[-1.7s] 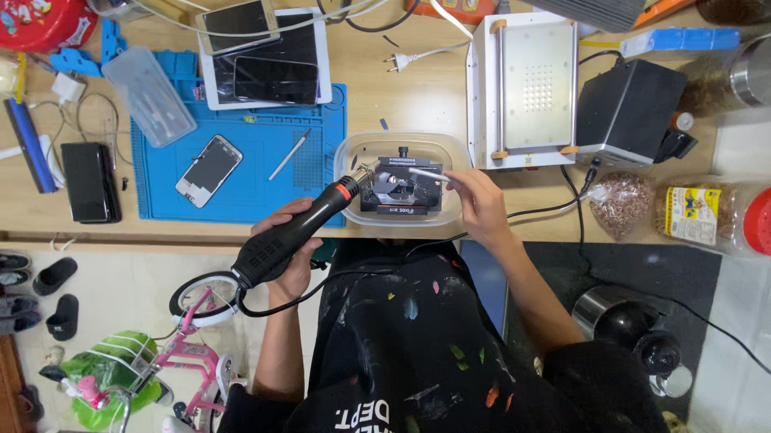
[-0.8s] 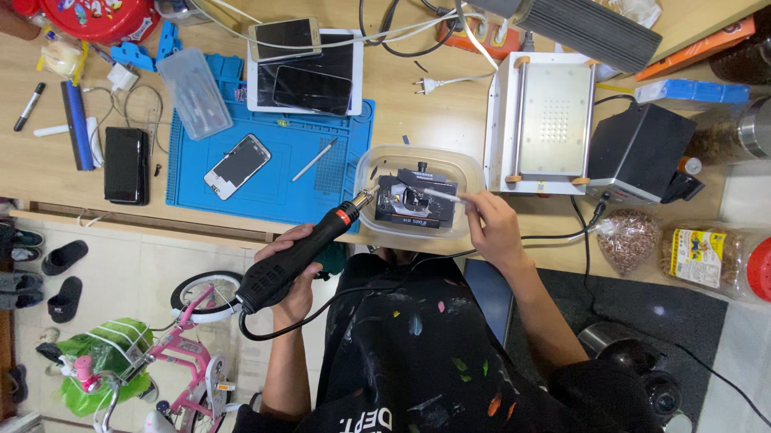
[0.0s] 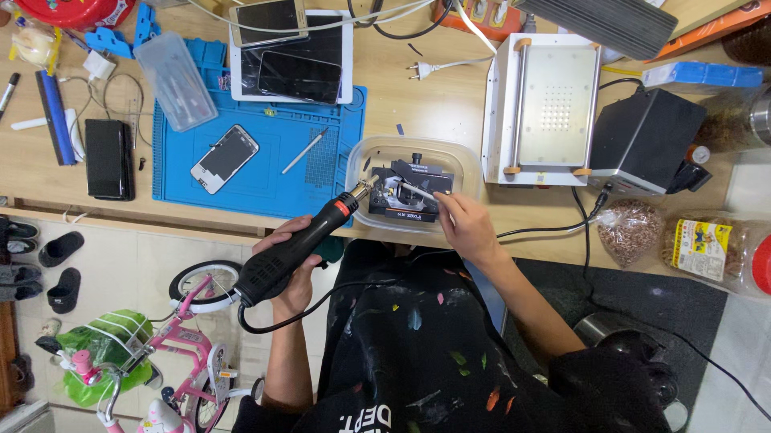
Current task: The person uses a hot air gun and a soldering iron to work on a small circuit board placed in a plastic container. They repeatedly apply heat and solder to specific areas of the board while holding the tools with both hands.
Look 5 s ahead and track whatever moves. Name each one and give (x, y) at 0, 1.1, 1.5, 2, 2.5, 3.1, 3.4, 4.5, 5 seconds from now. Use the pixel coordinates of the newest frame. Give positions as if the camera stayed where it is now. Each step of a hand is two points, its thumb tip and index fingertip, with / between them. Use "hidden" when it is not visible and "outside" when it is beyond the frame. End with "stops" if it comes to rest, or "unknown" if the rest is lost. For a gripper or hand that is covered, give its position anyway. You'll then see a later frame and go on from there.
black hot air gun: (299, 244) (302, 220) (304, 209) stops
slim silver hand tool: (422, 192) (403, 202) (407, 198) (408, 199) (406, 197) stops
left hand: (323, 259)/(287, 237) (324, 234)/(296, 210) (324, 224)/(300, 197) (328, 222)/(305, 193) (325, 222)/(302, 194) stops
right hand: (440, 208)/(436, 194) (411, 219)/(413, 210) (413, 213)/(416, 206) (414, 209)/(419, 207) (412, 208)/(417, 208) stops

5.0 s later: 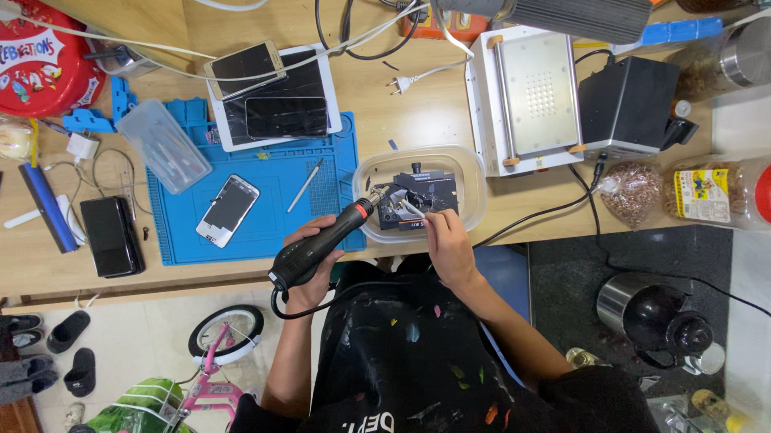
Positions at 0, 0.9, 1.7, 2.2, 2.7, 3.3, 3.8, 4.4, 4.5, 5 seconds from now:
slim silver hand tool: (414, 209) (413, 209) (413, 203) (415, 196) (400, 172) (422, 204) (420, 221) (421, 217) stops
right hand: (424, 222)/(427, 217) (417, 217)/(424, 217) (422, 212)/(425, 212) (431, 195)/(430, 201) (414, 171)/(419, 173) (433, 210)/(437, 206) (424, 235)/(426, 219) (432, 229)/(430, 222) stops

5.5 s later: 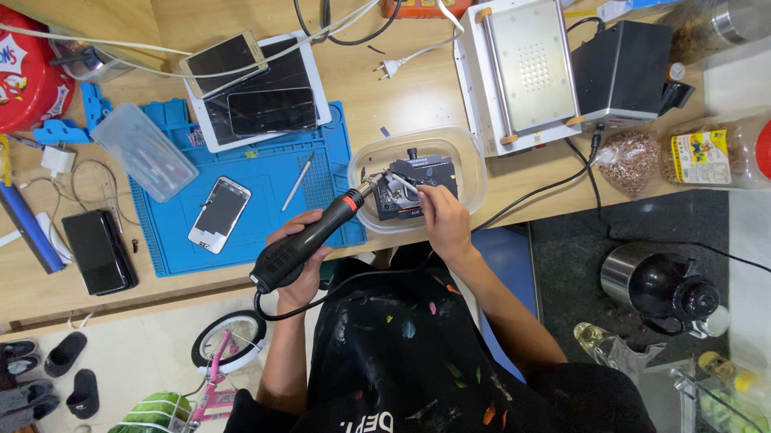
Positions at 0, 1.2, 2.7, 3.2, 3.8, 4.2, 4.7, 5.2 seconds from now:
black hot air gun: (310, 237) (311, 239) (292, 248) stops
left hand: (334, 248)/(301, 227) (335, 248)/(303, 227) (316, 253)/(280, 240) (315, 256)/(279, 244) (325, 253)/(290, 241) stops
right hand: (421, 195)/(420, 188) (427, 188)/(425, 177) (415, 187)/(414, 183) (420, 186)/(419, 182) (415, 181)/(415, 176) (419, 188)/(418, 181) (414, 181)/(411, 176) (410, 195)/(410, 187)

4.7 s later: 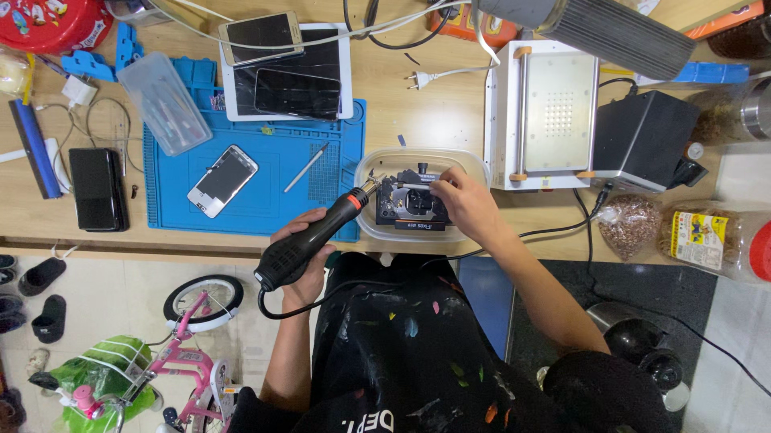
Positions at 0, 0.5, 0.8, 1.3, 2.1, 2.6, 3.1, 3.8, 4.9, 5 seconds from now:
right hand: (434, 194)/(432, 190) (428, 208)/(429, 200) (441, 196)/(440, 189) (441, 194)/(438, 185) (439, 185)/(436, 177) (443, 187)/(442, 178) (437, 187)/(433, 177) (437, 180)/(433, 172) (431, 176)/(433, 172) (431, 176)/(432, 171)

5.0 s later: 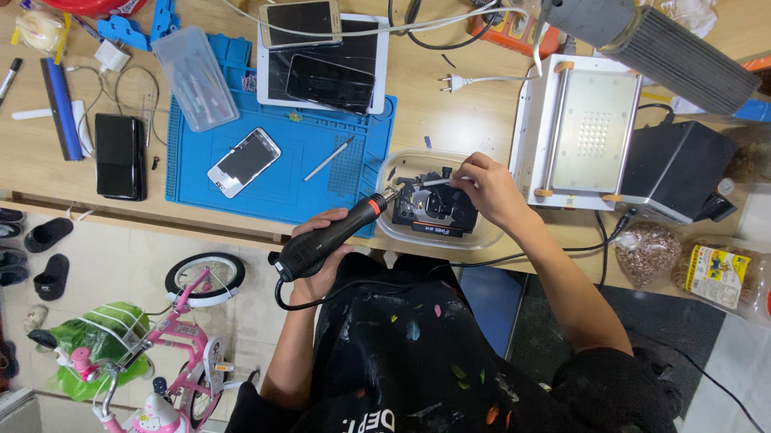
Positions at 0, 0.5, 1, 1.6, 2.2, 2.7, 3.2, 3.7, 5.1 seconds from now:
slim silver hand tool: (440, 182) (437, 184) (436, 184) (429, 195) (437, 188) (442, 192) (442, 191) (436, 193) (444, 194)
right hand: (453, 183)/(454, 178) (452, 184)/(453, 180) (449, 186)/(452, 182) (446, 197)/(447, 192) (453, 193)/(455, 188) (456, 197)/(459, 193) (457, 197)/(459, 193) (450, 197)/(453, 191) (457, 200)/(460, 194)

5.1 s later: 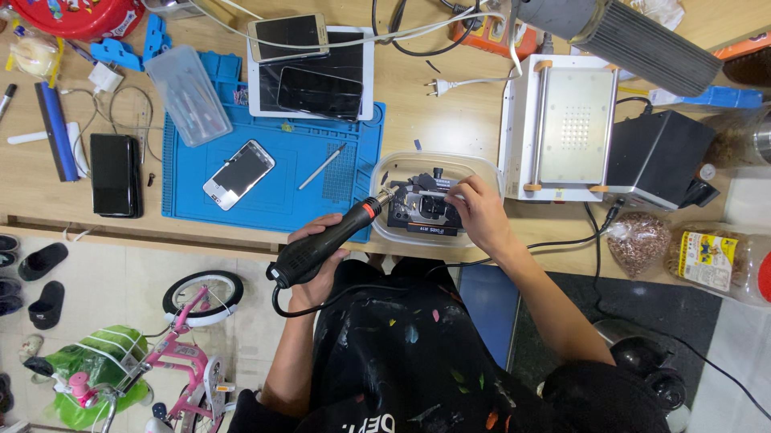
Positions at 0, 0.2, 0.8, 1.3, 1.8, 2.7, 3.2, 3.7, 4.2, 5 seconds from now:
slim silver hand tool: (435, 194) (436, 193) (429, 192) (428, 209) (439, 189) (439, 206) (429, 201) (439, 202) (438, 199) (429, 206)
right hand: (449, 198)/(451, 192) (449, 199)/(450, 194) (442, 198)/(446, 193) (434, 215)/(438, 212) (449, 198)/(452, 198) (441, 209)/(446, 206) (441, 204)/(446, 204) (446, 208)/(450, 205) (445, 203)/(450, 199) (432, 217)/(436, 216)

